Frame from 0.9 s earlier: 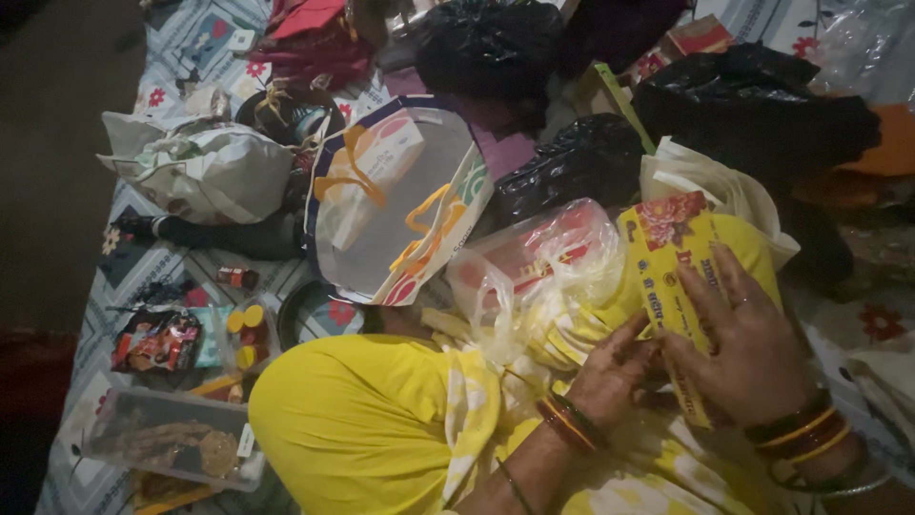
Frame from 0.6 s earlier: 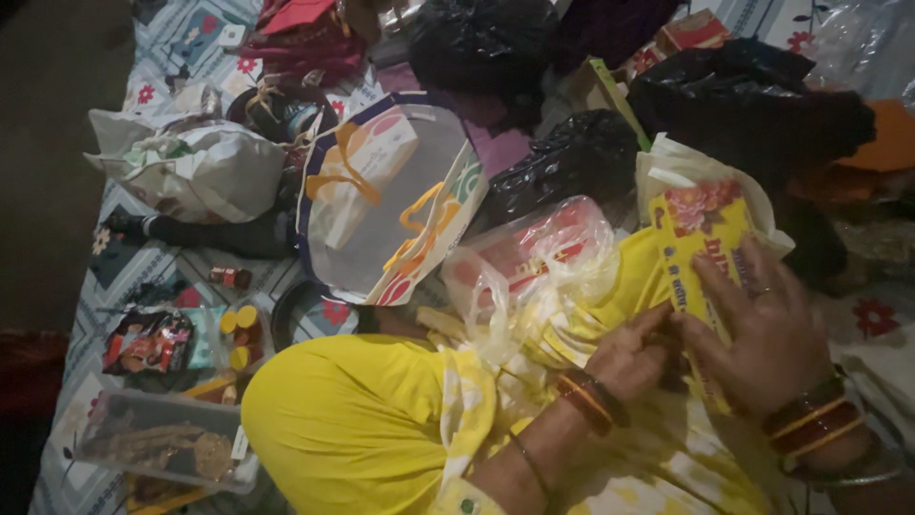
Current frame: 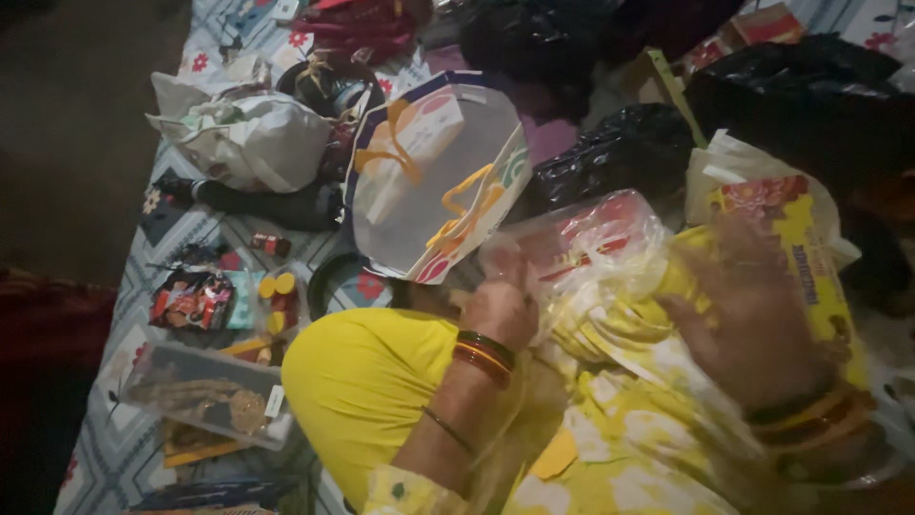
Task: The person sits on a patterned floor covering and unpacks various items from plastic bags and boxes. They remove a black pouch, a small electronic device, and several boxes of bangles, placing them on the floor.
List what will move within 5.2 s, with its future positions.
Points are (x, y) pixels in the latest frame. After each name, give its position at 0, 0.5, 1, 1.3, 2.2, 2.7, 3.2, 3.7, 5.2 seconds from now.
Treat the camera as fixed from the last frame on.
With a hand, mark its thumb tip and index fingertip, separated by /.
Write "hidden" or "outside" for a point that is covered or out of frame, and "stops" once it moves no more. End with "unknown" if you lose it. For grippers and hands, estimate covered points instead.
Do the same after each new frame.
red box lid with yellow lettering: (575, 243) (582, 237) (537, 254) (585, 232) (649, 273) (612, 290) (557, 260) stops
brown cardboard box tray: hidden hidden hidden hidden (563, 312) (534, 302) (548, 307) (561, 307) (545, 321)
bunch of red bangles: hidden hidden hidden hidden (569, 332) (543, 322) (550, 324) (557, 321) (609, 319)
clear plastic bag: (572, 260) (558, 251) (513, 284) (509, 280) (524, 260) stops
left hand: (535, 291)/(521, 244) (505, 293)/(485, 226) (465, 282)/(449, 236) (485, 271)/(481, 235) (497, 291)/(568, 278) (469, 282)/(542, 256) (500, 285)/(557, 277) (511, 290)/(563, 283) (631, 375)/(597, 272)
right hand: (666, 307)/(678, 252) (532, 290)/(537, 261) (573, 259)/(565, 227) (598, 193)/(593, 157) (671, 267)/(631, 238) (616, 296)/(633, 233) (566, 348)/(542, 296) (573, 334)/(565, 308) (650, 263)/(582, 307)

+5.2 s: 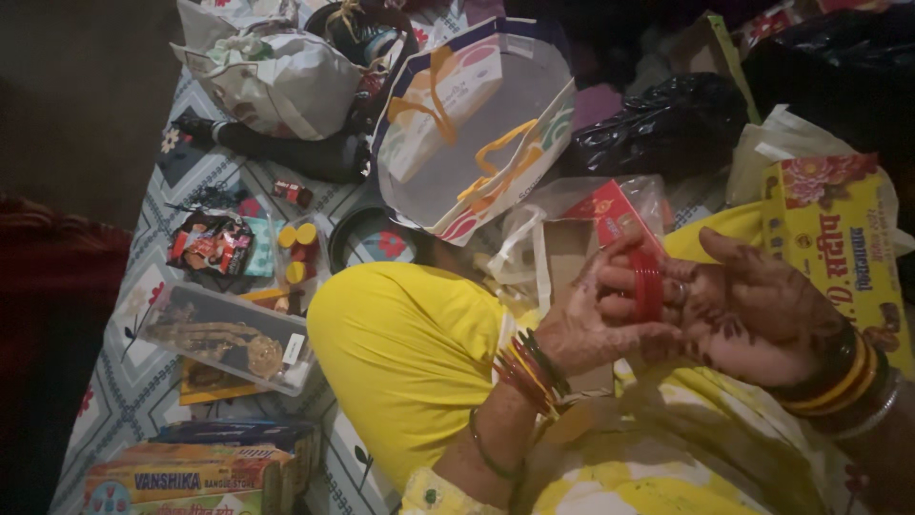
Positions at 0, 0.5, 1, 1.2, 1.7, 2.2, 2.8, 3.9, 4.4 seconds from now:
red box lid with yellow lettering: (618, 229) (618, 229) (618, 229) (618, 229) (618, 229) (618, 229) (618, 229) (622, 254) (569, 273)
brown cardboard box tray: (572, 279) (572, 279) (572, 279) (572, 279) (585, 312) (584, 310) (603, 312) (558, 274) (550, 304)
bunch of red bangles: (646, 286) (563, 277) (620, 319) (633, 315) (664, 292) (745, 228) (592, 287) (564, 292) hidden
left hand: (668, 345)/(636, 237) (527, 255)/(591, 254) (596, 283)/(644, 287) (609, 288)/(651, 293) (587, 284)/(551, 258) (558, 292)/(522, 239) (561, 284)/(567, 258) (517, 263)/(512, 241) (532, 267)/(529, 241)
right hand: (703, 227)/(621, 271) (702, 281)/(666, 260) (618, 371)/(595, 261) (620, 368)/(606, 263) (659, 330)/(643, 246) (804, 235)/(710, 211) (595, 322)/(588, 247) (621, 321)/(630, 240) (595, 322)/(592, 246)

